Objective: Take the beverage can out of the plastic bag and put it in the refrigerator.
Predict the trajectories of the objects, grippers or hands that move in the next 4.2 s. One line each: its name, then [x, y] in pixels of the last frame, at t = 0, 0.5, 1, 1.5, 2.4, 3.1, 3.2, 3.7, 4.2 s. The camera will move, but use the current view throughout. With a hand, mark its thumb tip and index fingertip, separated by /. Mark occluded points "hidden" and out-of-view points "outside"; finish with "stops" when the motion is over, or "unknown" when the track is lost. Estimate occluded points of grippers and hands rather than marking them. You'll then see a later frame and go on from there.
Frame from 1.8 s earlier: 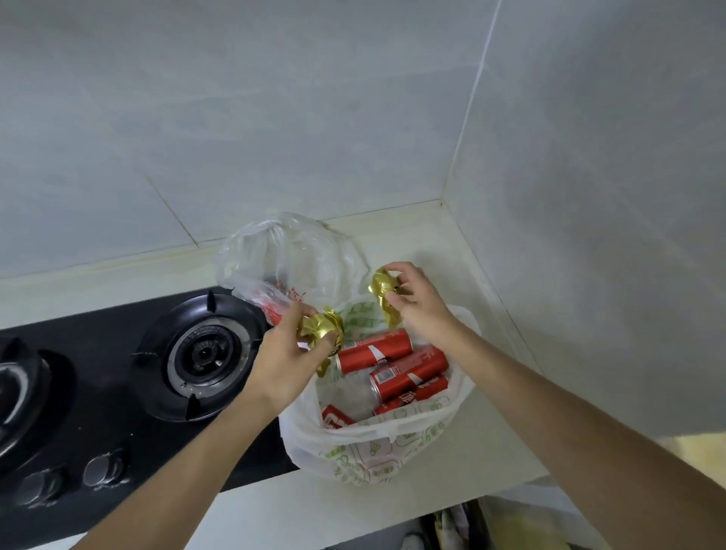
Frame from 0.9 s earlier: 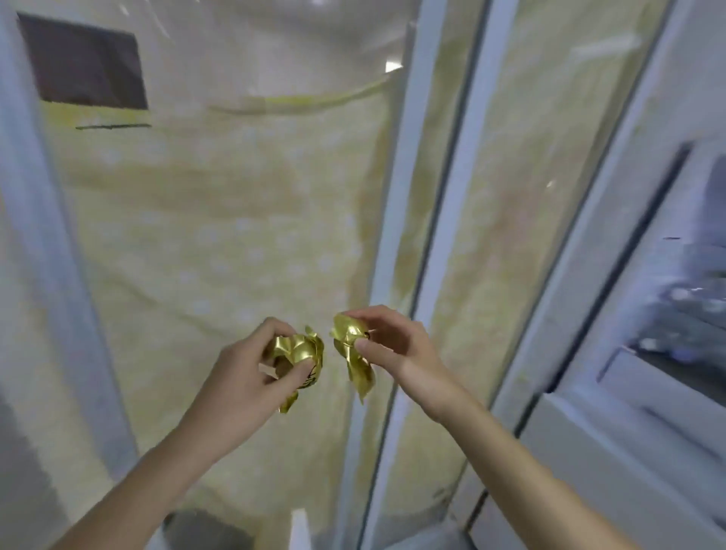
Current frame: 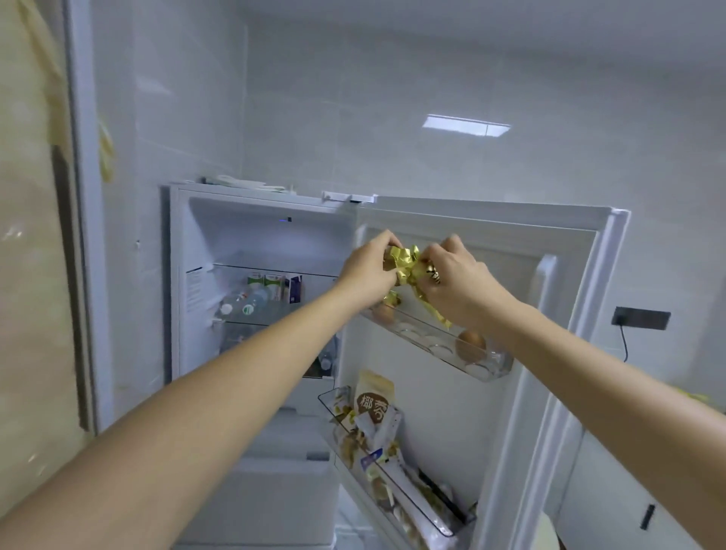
gold foil snack packet: [399, 263] [398, 304] stops
gold foil snack packet: [424, 281] [425, 317] stops
left hand: [397, 272]/[402, 255] [401, 283]/[411, 278] [109, 319]/[98, 286] unknown
right hand: [422, 275]/[425, 267] [433, 293]/[429, 283] [191, 287]/[196, 268] unknown

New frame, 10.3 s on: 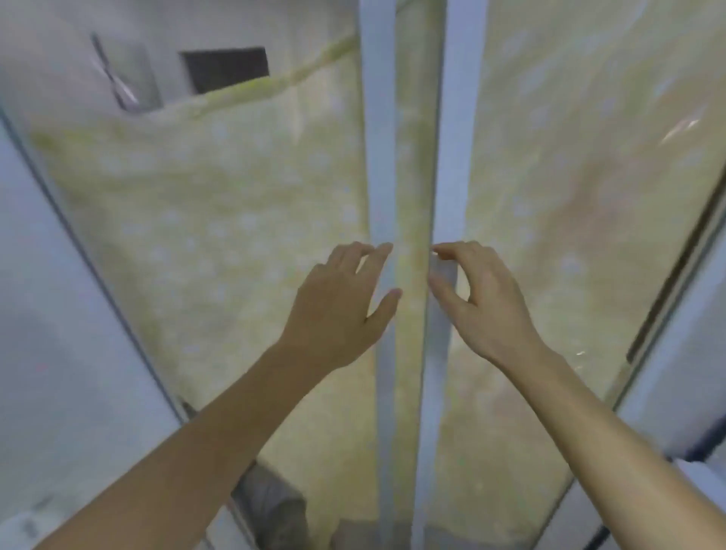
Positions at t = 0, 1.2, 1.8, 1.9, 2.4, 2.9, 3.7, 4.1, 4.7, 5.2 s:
red cola can: hidden outside outside outside outside outside outside outside [149, 391] [601, 332]
red cola can: hidden outside outside outside outside outside outside [21, 420] [308, 412] outside
left hand: [395, 286]/[383, 246] outside outside outside outside outside outside outside [119, 441]/[128, 391] [637, 328]/[618, 293]
right hand: [433, 275]/[434, 255] outside outside outside outside outside outside [21, 465]/[33, 430] [300, 423]/[328, 381] outside

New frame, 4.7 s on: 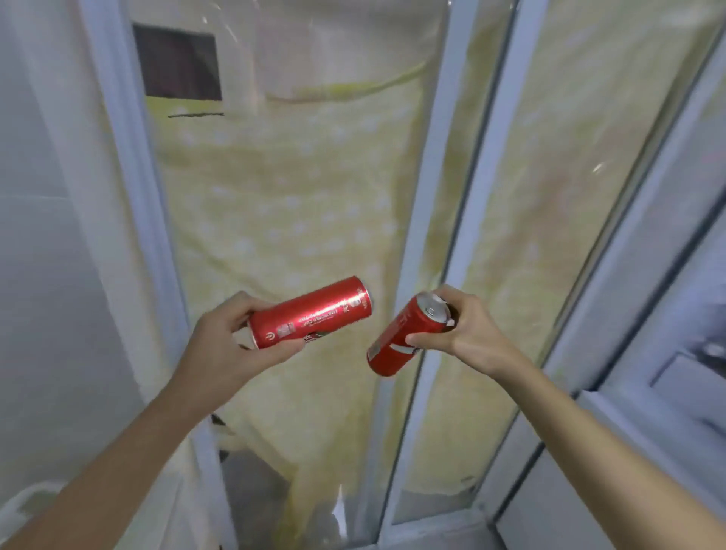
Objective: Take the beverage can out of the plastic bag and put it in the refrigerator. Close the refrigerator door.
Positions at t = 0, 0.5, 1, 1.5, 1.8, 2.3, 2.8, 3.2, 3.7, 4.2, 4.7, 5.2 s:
red cola can: [311, 314] [585, 271] outside outside outside outside outside outside stops
red cola can: [407, 335] [647, 302] outside outside outside outside outside stops
left hand: [306, 345]/[285, 317] [606, 265]/[594, 248] outside outside outside outside outside outside outside outside unknown
right hand: [408, 339]/[421, 312] [647, 292]/[665, 276] outside outside outside outside outside outside outside outside unknown

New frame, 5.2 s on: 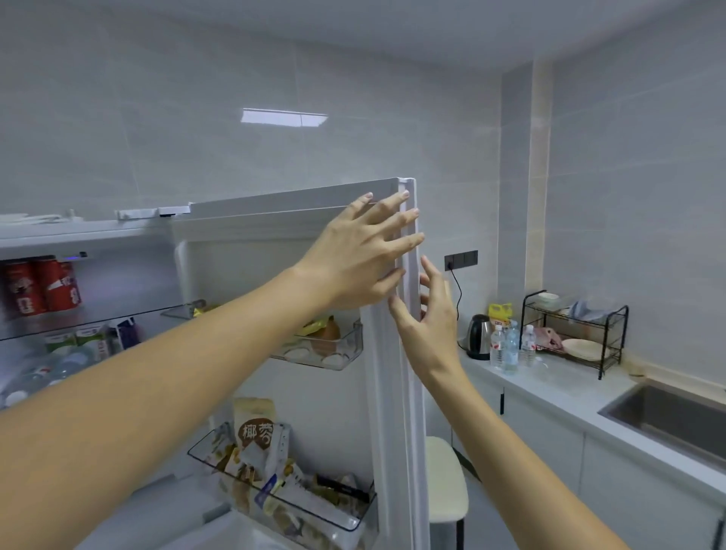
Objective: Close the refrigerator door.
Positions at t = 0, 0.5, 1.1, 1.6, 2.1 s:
white refrigerator door: [312, 369] [239, 413] [113, 406] [152, 360] [167, 354]
left hand: [402, 269]/[414, 233] [229, 317]/[223, 236] outside outside outside
right hand: [389, 289]/[421, 253] [225, 364]/[247, 290] outside outside outside

